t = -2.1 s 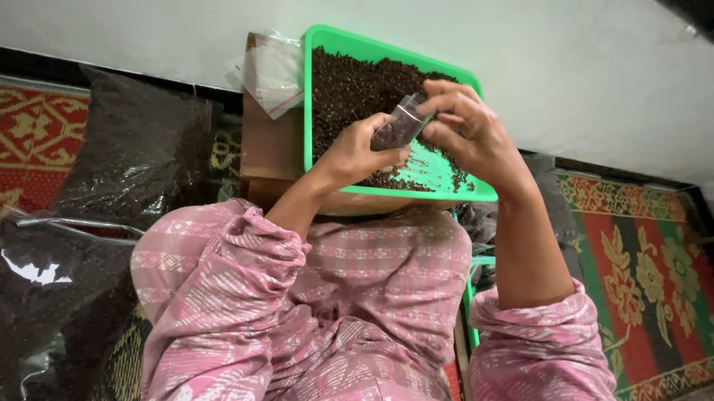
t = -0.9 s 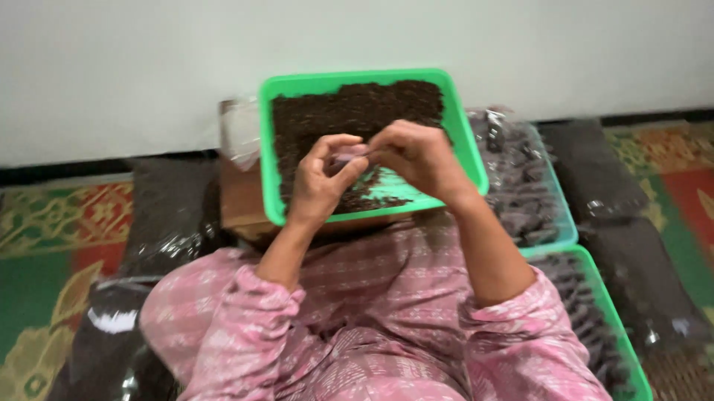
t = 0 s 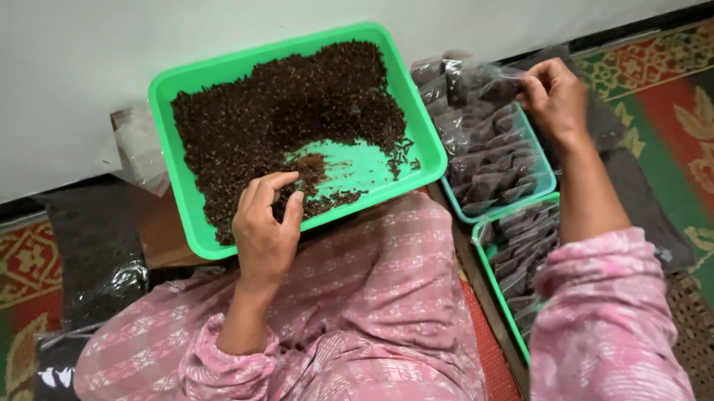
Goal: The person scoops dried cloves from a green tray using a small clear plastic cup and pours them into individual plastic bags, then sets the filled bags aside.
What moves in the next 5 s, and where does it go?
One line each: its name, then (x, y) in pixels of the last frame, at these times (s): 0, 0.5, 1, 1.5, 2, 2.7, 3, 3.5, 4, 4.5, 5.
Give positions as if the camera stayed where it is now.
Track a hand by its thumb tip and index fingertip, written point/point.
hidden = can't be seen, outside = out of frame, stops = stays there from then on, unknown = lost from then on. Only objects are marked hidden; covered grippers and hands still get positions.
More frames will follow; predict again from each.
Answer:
small clear zip bag of cloves: (498, 90) (467, 91) (464, 89) hidden hidden hidden hidden hidden hidden hidden hidden
left hand: (297, 194)/(295, 177) (293, 191)/(294, 177) (286, 193)/(291, 179) (276, 200)/(288, 185) (292, 194)/(298, 182) (276, 197)/(294, 192) (278, 197)/(296, 193) (288, 200)/(308, 192) (293, 194)/(306, 182) (295, 192)/(309, 192) (299, 192)/(310, 191)
right hand: (526, 75)/(527, 81) (481, 90)/(479, 94) (486, 91)/(480, 63) (379, 165)/(363, 161) (376, 168)/(363, 164) (375, 173)/(357, 172) (376, 174)/(360, 175) (366, 184)/(344, 189) (359, 191)/(336, 196) (349, 201)/(340, 185) (351, 184)/(331, 185)

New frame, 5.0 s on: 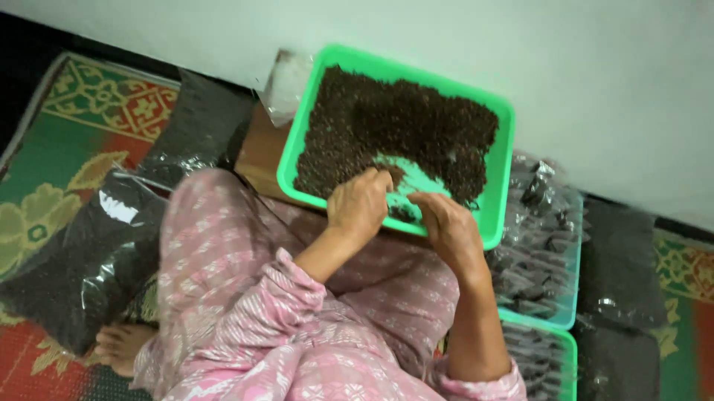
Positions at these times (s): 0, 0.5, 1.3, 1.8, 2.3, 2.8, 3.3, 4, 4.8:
small clear zip bag with red seal: hidden hidden hidden (281, 96) (272, 88) (402, 164) (405, 174) stops
left hand: (379, 188)/(386, 193) (360, 181)/(372, 177) (274, 115)/(268, 99) (281, 117)/(282, 113) (260, 106)/(259, 98) (393, 169)/(391, 162) (418, 185)/(424, 132) (410, 187)/(387, 179) (392, 174)/(387, 171)
right hand: (422, 208)/(407, 199) (417, 207)/(404, 199) (419, 207)/(405, 200) (418, 208)/(404, 200) (418, 204)/(406, 197) (403, 178)/(404, 169) (421, 177)/(417, 171) (427, 180)/(429, 164) (422, 181)/(425, 181)

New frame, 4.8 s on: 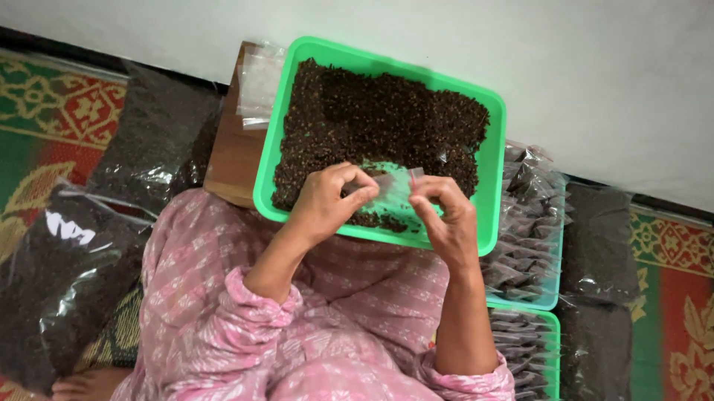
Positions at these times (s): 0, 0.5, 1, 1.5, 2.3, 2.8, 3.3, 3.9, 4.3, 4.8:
small clear zip bag with red seal: (393, 187) (387, 190) (388, 184) (379, 192) (359, 187) (274, 154) (354, 152) (361, 160) (369, 165) (366, 166)
left hand: (379, 191)/(373, 186) (372, 183)/(357, 198) (366, 187)/(366, 149) (396, 208)/(373, 151) (379, 201)/(363, 157) (299, 162)/(267, 125) (377, 167)/(358, 126) (381, 174)/(365, 134) (384, 178)/(372, 136) (381, 176)/(370, 139)
right hand: (411, 197)/(414, 197) (406, 201)/(409, 200) (414, 199)/(417, 198) (373, 207)/(380, 207) (352, 209)/(355, 197) (305, 201)/(297, 168) (407, 214)/(399, 181) (383, 213)/(382, 170) (399, 195)/(392, 183) (374, 176)/(363, 158)

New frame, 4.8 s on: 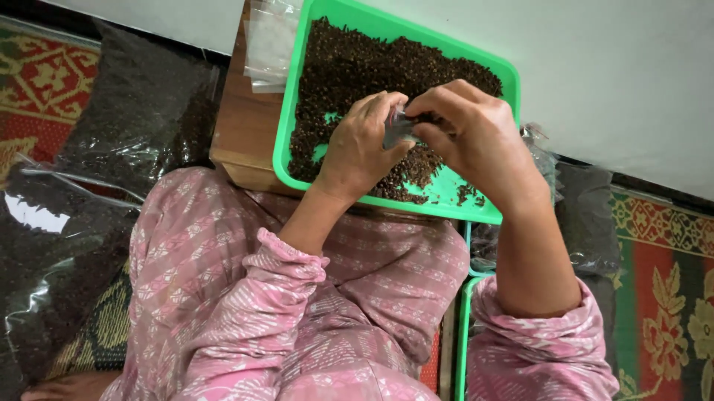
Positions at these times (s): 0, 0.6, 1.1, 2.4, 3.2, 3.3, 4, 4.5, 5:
right hand: (419, 129)/(410, 109) (443, 194)/(445, 151) (406, 175)/(405, 135) (441, 112)/(437, 98) (420, 190)/(420, 143) (409, 187)/(409, 144) (432, 126)/(432, 106) (437, 172)/(430, 140) (401, 184)/(394, 143)

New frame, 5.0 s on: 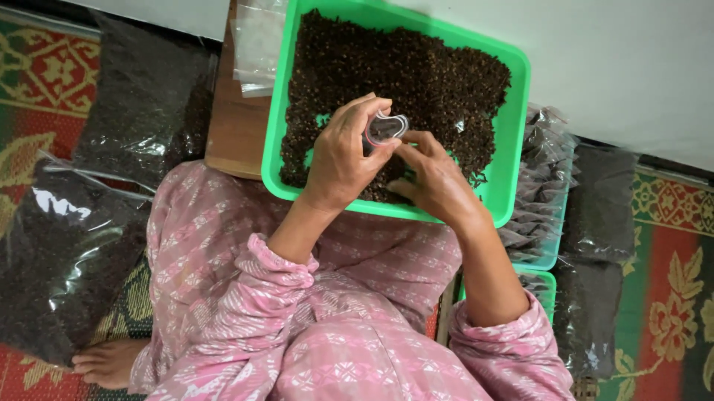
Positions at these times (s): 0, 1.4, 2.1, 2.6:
left hand: (403, 139)/(388, 101) (395, 138)/(375, 82) stops
right hand: (393, 189)/(386, 148) (385, 168)/(387, 144) (409, 190)/(405, 144) (412, 155)/(405, 142)

